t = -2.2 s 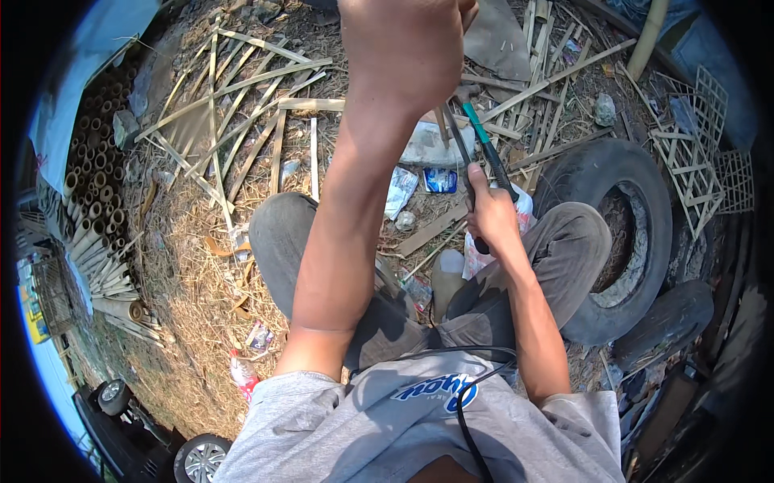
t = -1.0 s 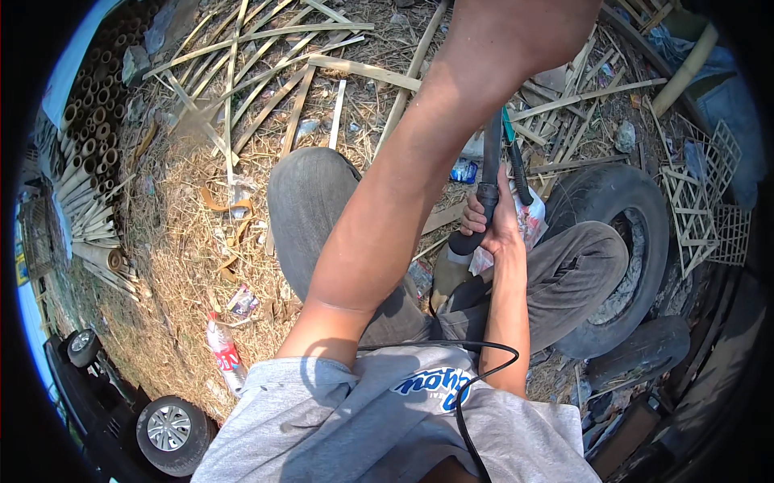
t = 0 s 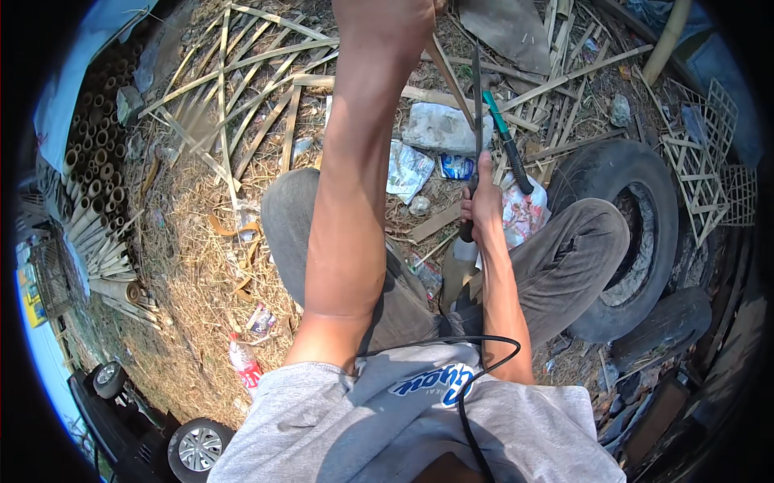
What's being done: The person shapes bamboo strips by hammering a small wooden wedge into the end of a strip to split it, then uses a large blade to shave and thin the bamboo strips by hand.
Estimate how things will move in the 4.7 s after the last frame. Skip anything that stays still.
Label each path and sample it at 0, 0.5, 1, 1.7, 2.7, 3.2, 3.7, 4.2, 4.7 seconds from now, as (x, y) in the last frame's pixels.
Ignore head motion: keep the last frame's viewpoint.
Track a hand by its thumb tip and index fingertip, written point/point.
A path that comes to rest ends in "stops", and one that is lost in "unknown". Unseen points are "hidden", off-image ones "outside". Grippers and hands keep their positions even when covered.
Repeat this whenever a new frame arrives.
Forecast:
machete with black handle: (478, 139) (491, 112) (521, 108) (480, 161) (470, 150) (529, 119) (496, 140) (433, 150) (431, 151)
long split bamboo strip: (440, 58) (456, 73) (472, 88) (475, 76) (455, 51) (413, 19) (301, 83) (316, 63) (386, 11)
left hand: outside outside outside outside outside outside/(425, 0) (446, 81)/(404, 91) (432, 103)/(405, 101) outside
right hand: (488, 152)/(472, 196) (501, 136)/(480, 183) (530, 135)/(499, 188) (487, 165)/(461, 196) (475, 164)/(449, 195) (530, 150)/(496, 181) (493, 155)/(460, 183) (438, 167)/(420, 210) (436, 167)/(415, 211)

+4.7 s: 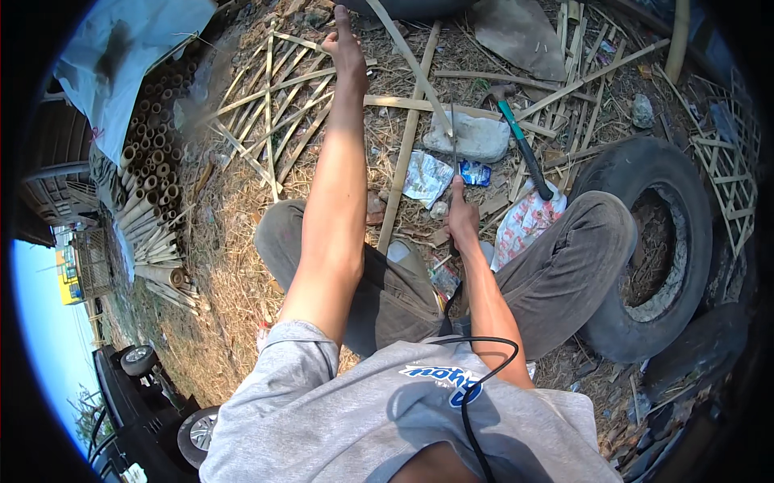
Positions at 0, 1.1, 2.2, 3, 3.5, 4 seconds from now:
machete with black handle: (456, 163) (465, 165) (462, 159) (463, 165) (477, 200) (490, 197)
long split bamboo strip: (397, 39) (360, 90) (359, 92) (351, 104) (364, 70) (344, 88)
left hand: (340, 11)/(335, 33) (401, 76)/(409, 105) (425, 95)/(430, 120) (412, 95)/(419, 120) (413, 81)/(421, 108) (402, 84)/(408, 109)
right hand: (459, 177)/(442, 220) (464, 178)/(455, 218) (463, 176)/(446, 214) (466, 174)/(458, 208) (491, 214)/(482, 256) (508, 211)/(495, 255)

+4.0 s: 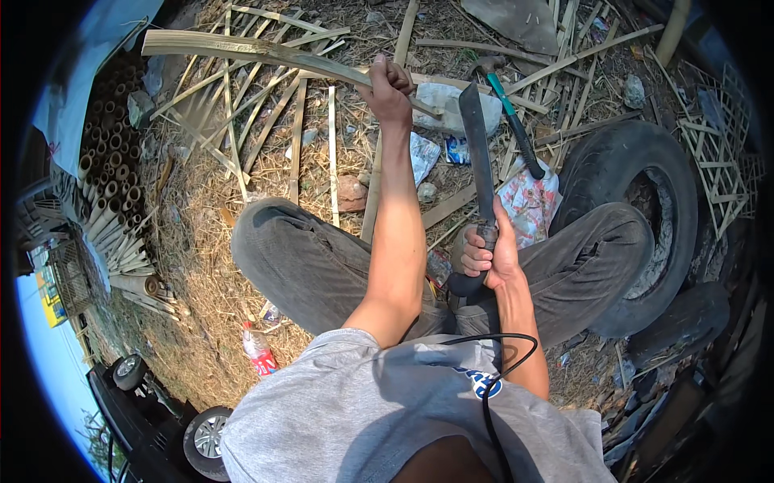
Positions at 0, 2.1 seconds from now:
machete with black handle: (481, 181) (504, 179)
long split bamboo strip: (308, 62) (379, 51)
left hand: (379, 55)/(386, 83) (396, 41)/(402, 65)
right hand: (501, 196)/(489, 244) (515, 210)/(516, 239)

